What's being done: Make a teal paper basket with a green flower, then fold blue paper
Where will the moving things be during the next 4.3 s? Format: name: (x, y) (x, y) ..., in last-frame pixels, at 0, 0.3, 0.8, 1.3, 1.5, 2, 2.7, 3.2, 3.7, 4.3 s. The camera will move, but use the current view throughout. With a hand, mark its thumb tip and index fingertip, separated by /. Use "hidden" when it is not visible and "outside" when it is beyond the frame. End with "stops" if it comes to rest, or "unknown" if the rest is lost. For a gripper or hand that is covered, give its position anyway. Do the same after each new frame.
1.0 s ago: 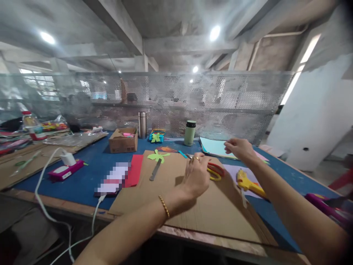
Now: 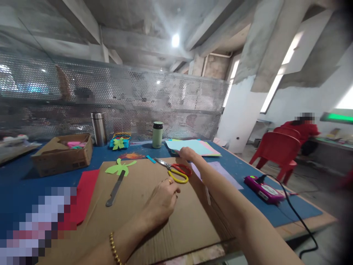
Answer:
light blue paper sheet: (192, 146) (191, 147) (184, 148) hidden hidden (163, 236) (141, 228) hidden hidden (163, 222)
left hand: (172, 193)/(181, 195) (173, 194)/(181, 196) (174, 193)/(181, 194) (155, 165)/(158, 146) (138, 202)/(154, 190) (110, 254)/(130, 251) (116, 244)/(128, 241) (153, 213)/(154, 193) (138, 209)/(141, 203) (154, 209)/(156, 198)
right hand: (179, 156)/(180, 152) (182, 151)/(184, 148) (183, 143)/(187, 151) (170, 141)/(173, 151) (169, 204)/(161, 206) outside/(185, 257) (194, 235)/(182, 215) (189, 216)/(190, 198) (186, 214)/(186, 195) (195, 218)/(188, 208)

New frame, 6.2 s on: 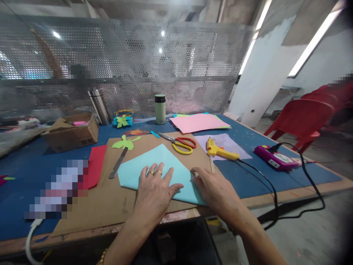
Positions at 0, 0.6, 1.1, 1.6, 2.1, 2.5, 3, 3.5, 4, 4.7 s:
light blue paper sheet: (164, 168) (170, 175) (166, 172) (168, 173) (169, 171) (169, 171) (170, 170) (172, 169) (166, 167) (168, 165)
left hand: (179, 184)/(172, 169) (177, 184)/(171, 170) (175, 183)/(171, 169) (176, 183)/(171, 169) (177, 179)/(171, 167) (177, 179)/(172, 166) (175, 177)/(170, 165) (178, 176)/(170, 164) (181, 175)/(171, 163) (183, 174)/(170, 163)
right hand: (196, 177)/(192, 176) (243, 211)/(233, 200) (223, 212)/(209, 197) (226, 211)/(213, 201) (225, 209)/(215, 194) (206, 224)/(200, 202) (205, 222)/(199, 201) (210, 219)/(199, 200) (207, 218)/(199, 199) (175, 155)/(179, 158)

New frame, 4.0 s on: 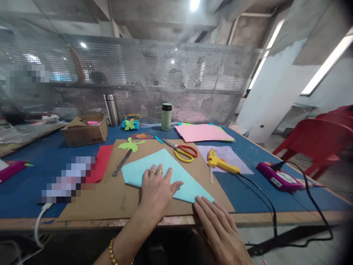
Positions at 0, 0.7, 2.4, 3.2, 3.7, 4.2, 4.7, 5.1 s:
light blue paper sheet: (165, 172) (168, 170) (165, 151) (150, 193) (154, 188) (151, 176) stops
left hand: (179, 181)/(170, 169) (180, 180)/(169, 168) (131, 148)/(124, 155) (113, 190)/(121, 193) (106, 198)/(119, 198) (123, 177)/(116, 188) (123, 173)/(120, 182) (122, 174)/(119, 181)
right hand: (199, 226)/(193, 206) (175, 161)/(179, 164) (185, 143)/(195, 151) (176, 185)/(173, 190) (176, 203)/(177, 203) (174, 188)/(184, 200) (173, 184)/(182, 192) (173, 182)/(180, 187)

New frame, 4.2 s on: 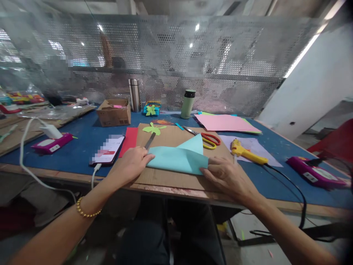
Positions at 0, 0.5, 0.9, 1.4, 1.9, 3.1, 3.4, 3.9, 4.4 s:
left hand: (153, 155)/(147, 164) (152, 152)/(148, 159) (151, 153)/(147, 159) (153, 154)/(149, 158) (154, 153)/(148, 159) (154, 154)/(158, 159) (160, 157)/(159, 158) (164, 163)/(167, 148) (170, 166)/(171, 169)
right hand: (201, 169)/(210, 181) (199, 167)/(209, 174) (198, 165)/(206, 170) (198, 165)/(206, 170) (198, 165)/(206, 170) (198, 166)/(206, 170) (198, 165)/(206, 170) (202, 165)/(202, 161) (186, 179)/(178, 173)

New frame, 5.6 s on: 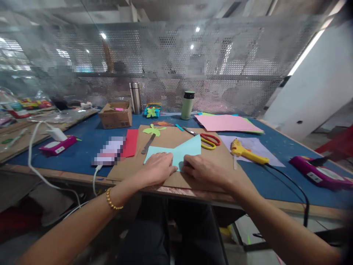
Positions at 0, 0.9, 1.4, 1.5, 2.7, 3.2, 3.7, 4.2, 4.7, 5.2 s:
flat metal knife: (148, 144) (148, 144) (148, 144) (148, 144) (148, 144) (148, 144) (148, 136) (148, 130) (204, 148) (207, 152)
left hand: (174, 167)/(169, 167) (149, 164)/(147, 163) (143, 158)/(146, 158) (162, 175)/(156, 168) (184, 205)/(181, 169) (188, 207)/(180, 165) (188, 205)/(179, 167) (188, 203)/(179, 165) (187, 207)/(180, 167) (182, 202)/(181, 169)
right hand: (185, 168)/(188, 170) (185, 166)/(188, 170) (184, 165)/(187, 169) (185, 165)/(187, 169) (204, 188)/(205, 188) (149, 139)/(156, 141) (151, 142)/(152, 141) (149, 134)/(155, 136) (209, 152)/(212, 155) (220, 154)/(214, 154)

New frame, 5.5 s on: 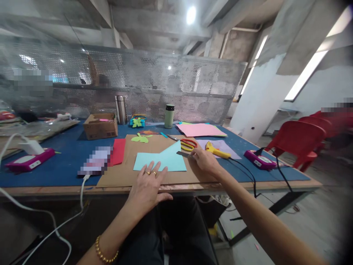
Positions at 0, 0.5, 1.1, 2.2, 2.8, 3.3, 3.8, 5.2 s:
flat metal knife: (186, 155) (189, 158) (200, 157) (201, 167) stops
right hand: (195, 154)/(191, 155) (198, 157)/(193, 159) (208, 160)/(207, 161) (175, 158)/(178, 156) (176, 159)/(177, 158) (176, 158)/(177, 158) (176, 158)/(177, 158) (168, 179)/(169, 173)

